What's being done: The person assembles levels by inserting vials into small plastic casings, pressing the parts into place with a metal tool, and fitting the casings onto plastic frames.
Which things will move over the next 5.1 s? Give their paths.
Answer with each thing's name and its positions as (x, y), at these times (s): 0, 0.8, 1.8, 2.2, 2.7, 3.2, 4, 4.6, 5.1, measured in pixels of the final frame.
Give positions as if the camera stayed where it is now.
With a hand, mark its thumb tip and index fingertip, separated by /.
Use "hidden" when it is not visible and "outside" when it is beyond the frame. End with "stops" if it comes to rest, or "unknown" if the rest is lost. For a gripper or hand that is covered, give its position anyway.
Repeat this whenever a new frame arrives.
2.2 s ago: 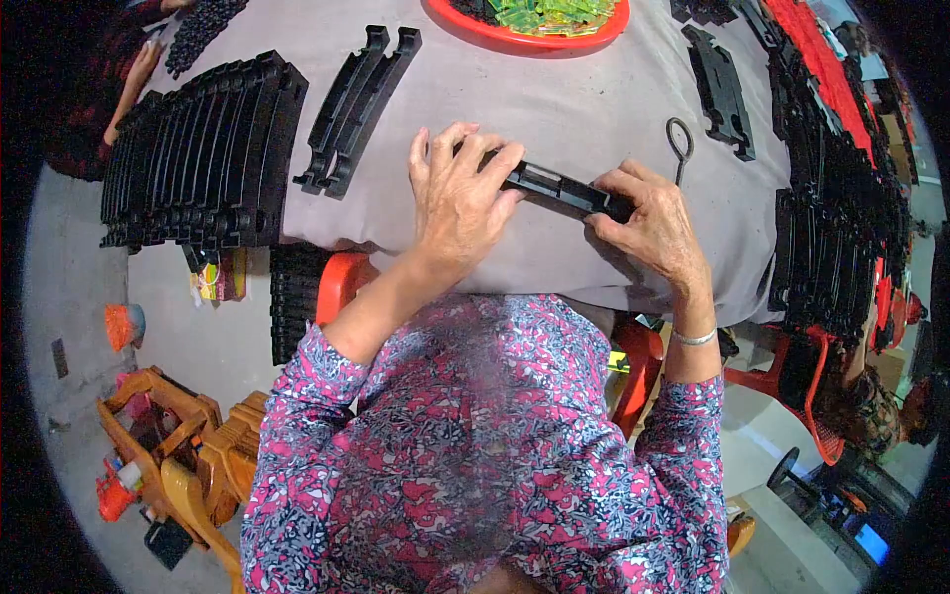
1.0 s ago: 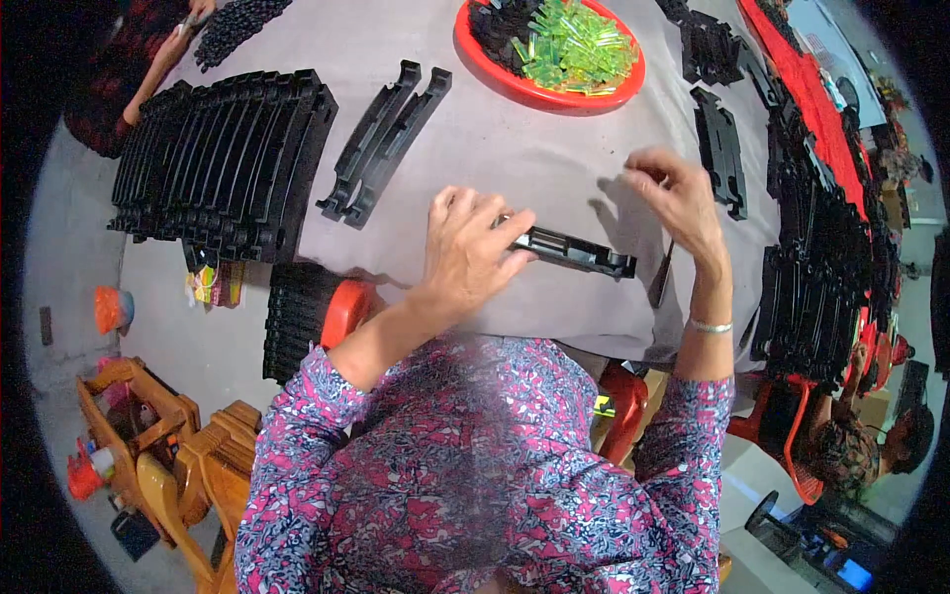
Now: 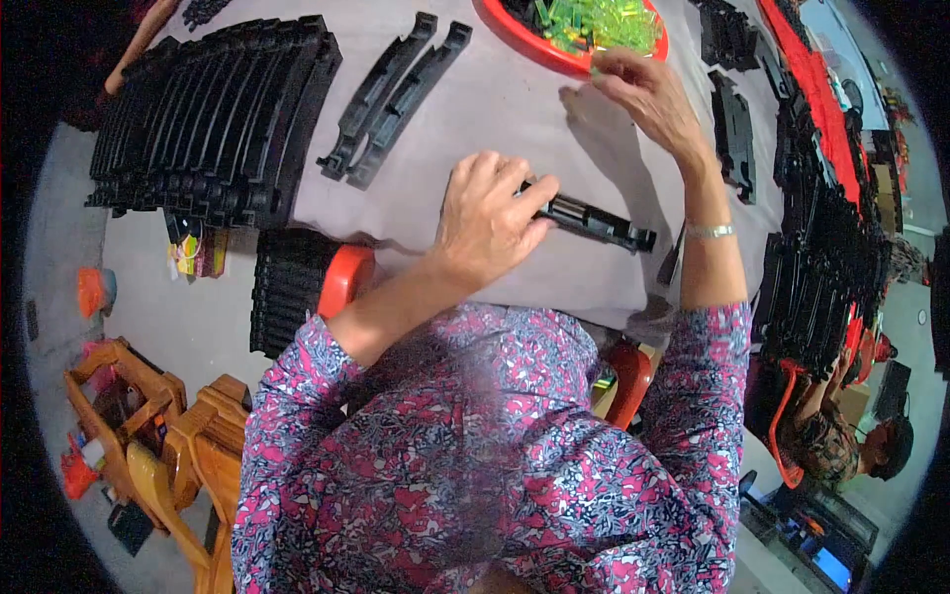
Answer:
green level vial: (597, 62) hidden hidden (574, 211) (573, 209) (571, 207) (569, 210) (567, 213) (573, 217)
right hand: (600, 81)/(599, 69) (596, 224)/(589, 207) (572, 207)/(576, 185) (609, 223)/(615, 206) (544, 230)/(558, 225) (648, 215)/(650, 202) (556, 241)/(561, 222) (564, 172)/(569, 157) (533, 26)/(538, 21)

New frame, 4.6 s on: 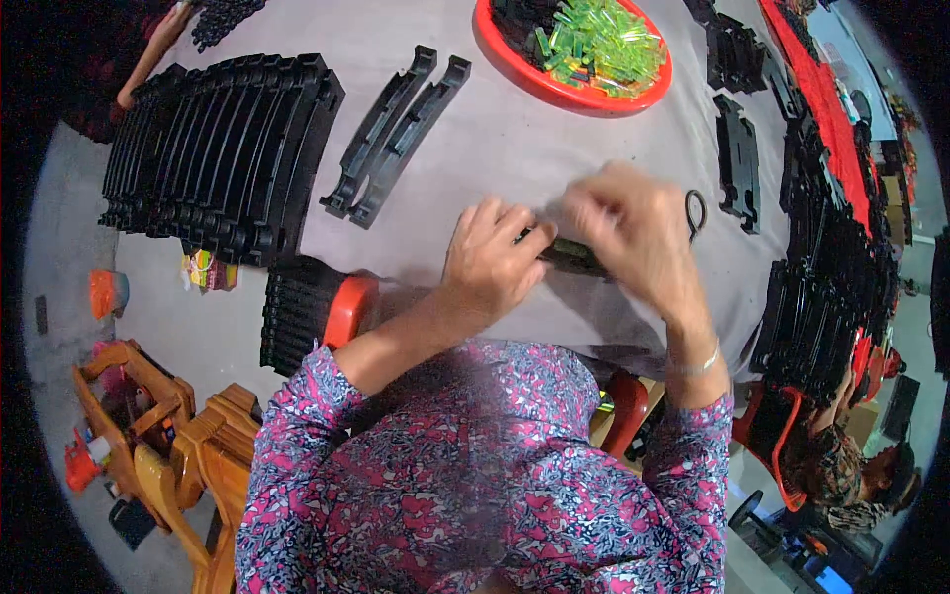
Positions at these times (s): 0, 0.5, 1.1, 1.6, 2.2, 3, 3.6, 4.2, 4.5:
black plastic level casing: (564, 252) (571, 257) (567, 251) (587, 260) (575, 248) (573, 249) (565, 247) stops
small black plastic strip: hidden hidden (605, 120) (614, 263) (613, 261) (613, 258) (577, 247) stops
left hand: (537, 268)/(551, 232) (543, 273)/(555, 235) (539, 269)/(548, 228) (571, 276)/(591, 235) (553, 267)/(568, 250) (538, 261)/(562, 222) (545, 260)/(560, 228) (540, 259)/(557, 226) (538, 259)/(549, 228)
right hand: (563, 211)/(570, 195) (540, 54)/(545, 48) (626, 128)/(614, 131) (631, 273)/(628, 267) (586, 268)/(589, 266) (628, 269)/(626, 284) (597, 246)/(599, 261) (603, 245)/(608, 263) (605, 246)/(608, 265)

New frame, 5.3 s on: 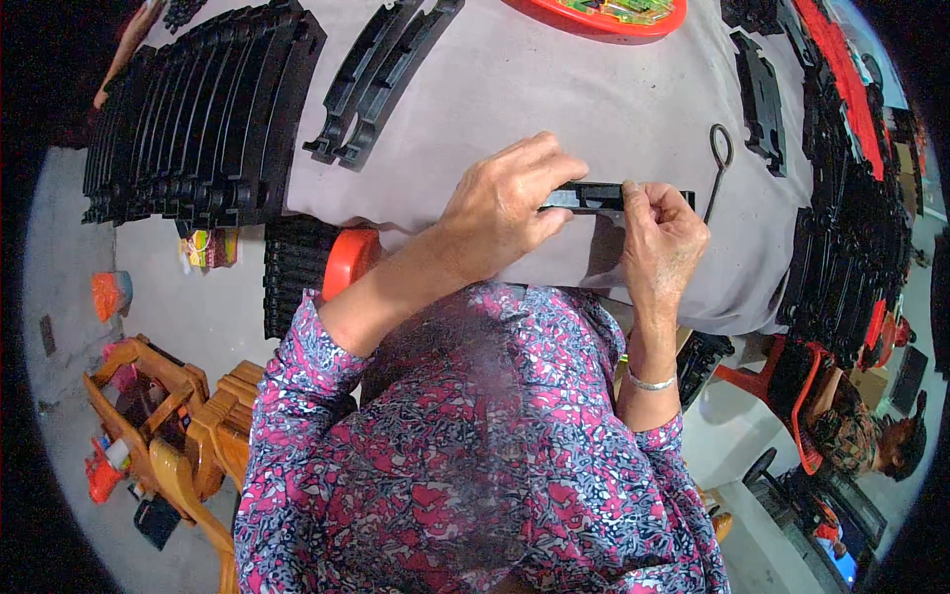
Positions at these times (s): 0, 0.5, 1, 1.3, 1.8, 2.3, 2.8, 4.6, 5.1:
black plastic level casing: (582, 198) (593, 196) (598, 191) (600, 190) (601, 188) (604, 188) (596, 197) (584, 198) (590, 201)
left hand: (562, 213)/(579, 173) (556, 217)/(580, 200) (549, 214)/(579, 196) (546, 212)/(584, 193) (561, 210)/(598, 187) (576, 207)/(598, 192) (574, 217)/(596, 199) (571, 222)/(600, 201) (573, 223)/(606, 206)
right hand: (631, 185)/(630, 204) (629, 186)/(631, 201) (612, 203)/(627, 191) (612, 214)/(640, 185) (607, 219)/(613, 187) (722, 188)/(735, 173) (701, 132)/(721, 137) (752, 164)/(721, 203) (755, 176)/(719, 211)

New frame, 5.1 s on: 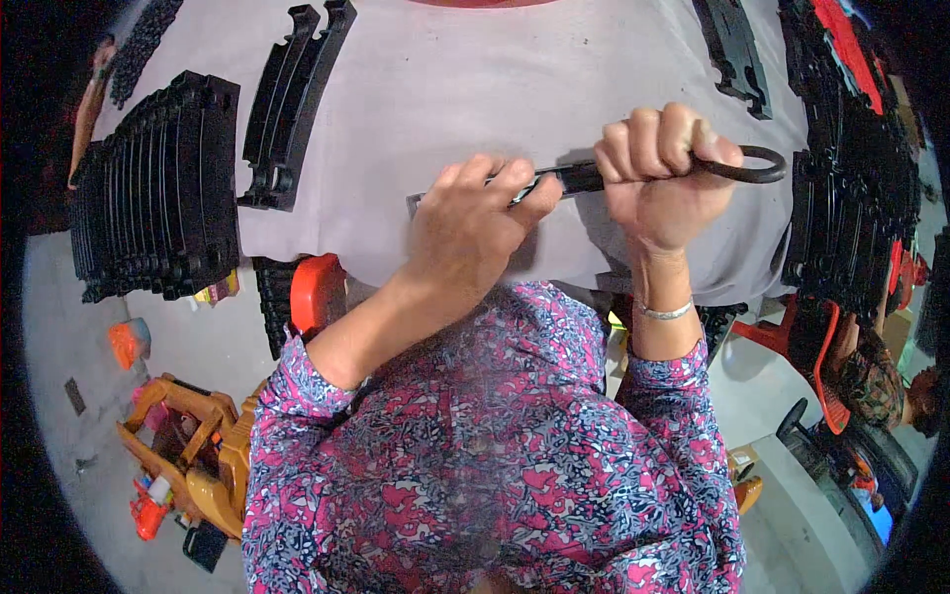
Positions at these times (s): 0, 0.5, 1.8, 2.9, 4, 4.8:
black plastic level casing: (534, 184) (537, 182) (535, 178) (509, 151) (529, 207) (521, 207)
metal rod tool with loop handle: (668, 163) (683, 157) (752, 189) (653, 207) (681, 194) (673, 192)
left hand: (520, 211)/(554, 187) (521, 209)/(540, 182) (517, 201)/(543, 177) (471, 147)/(500, 101) (500, 234)/(523, 203) (508, 244)/(527, 226)
right hand: (717, 126)/(680, 174) (732, 119)/(691, 160) (809, 147)/(754, 190) (608, 207)/(603, 193) (771, 152)/(709, 200) unknown

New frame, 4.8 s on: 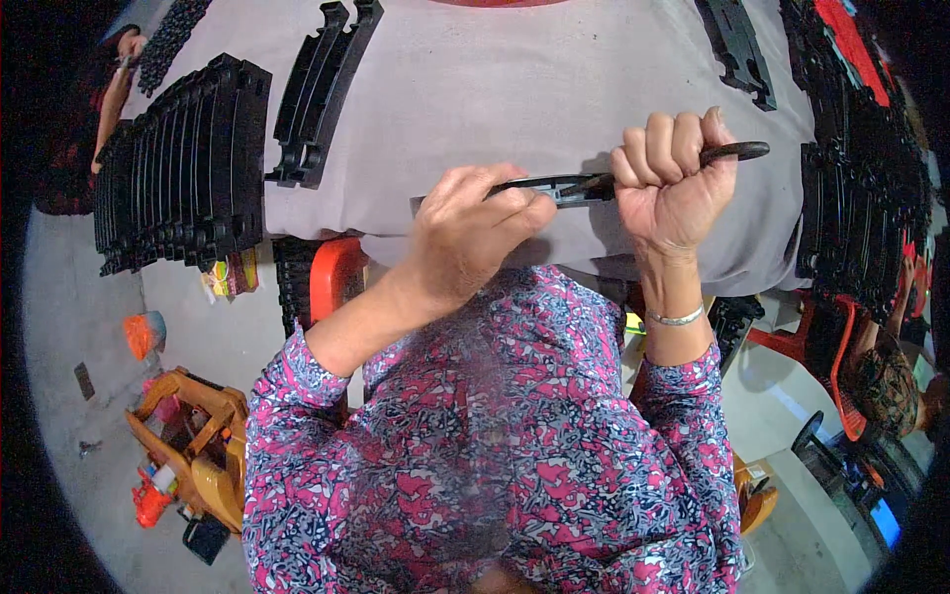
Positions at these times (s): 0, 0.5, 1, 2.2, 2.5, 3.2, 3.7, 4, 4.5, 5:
black plastic level casing: (537, 190) (537, 190) (536, 191) (547, 189) (547, 185) (501, 192) (495, 187) (484, 180) (465, 154) (340, 87)
metal rod tool with loop handle: (681, 168) (677, 168) (661, 169) (657, 165) (746, 125) (658, 110) stops
left hand: (525, 226)/(543, 208) (529, 228)/(551, 206) (524, 227)/(545, 209) (526, 216)/(550, 197) (528, 211)/(550, 191) (487, 206)/(481, 172) (490, 210)/(481, 170) (481, 204)/(470, 165) (457, 186)/(440, 156) (357, 132)/(323, 106)

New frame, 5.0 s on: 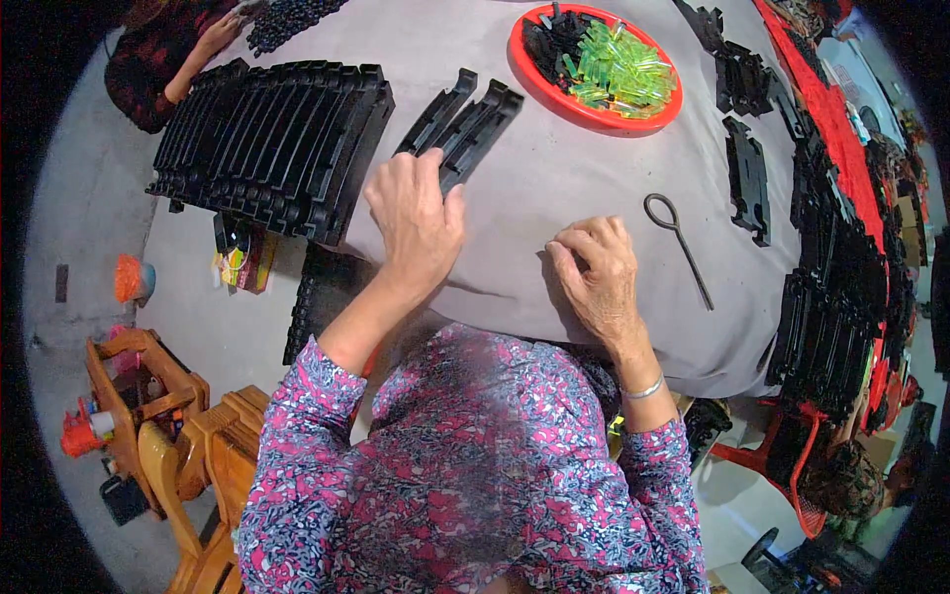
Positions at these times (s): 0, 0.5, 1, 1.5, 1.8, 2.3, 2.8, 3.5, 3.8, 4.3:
red bowl of vials and strips: (595, 67) (595, 67) (595, 67) (595, 68) (600, 72) (619, 88) stops
left hand: (453, 190)/(438, 156) (490, 223)/(485, 180) (542, 262)/(551, 228) (546, 267)/(555, 229) (545, 267)/(554, 229) (542, 270)/(553, 231) (545, 271)/(554, 232) (543, 266)/(553, 230) stops
right hand: (556, 248)/(560, 243) (563, 249)/(565, 245) (625, 105)/(626, 98) (554, 107)/(568, 98) (569, 115)/(579, 107) (631, 130)/(642, 96) (582, 91)/(576, 52) (609, 70)/(611, 49) (617, 98)/(626, 82) (588, 94)/(603, 76)

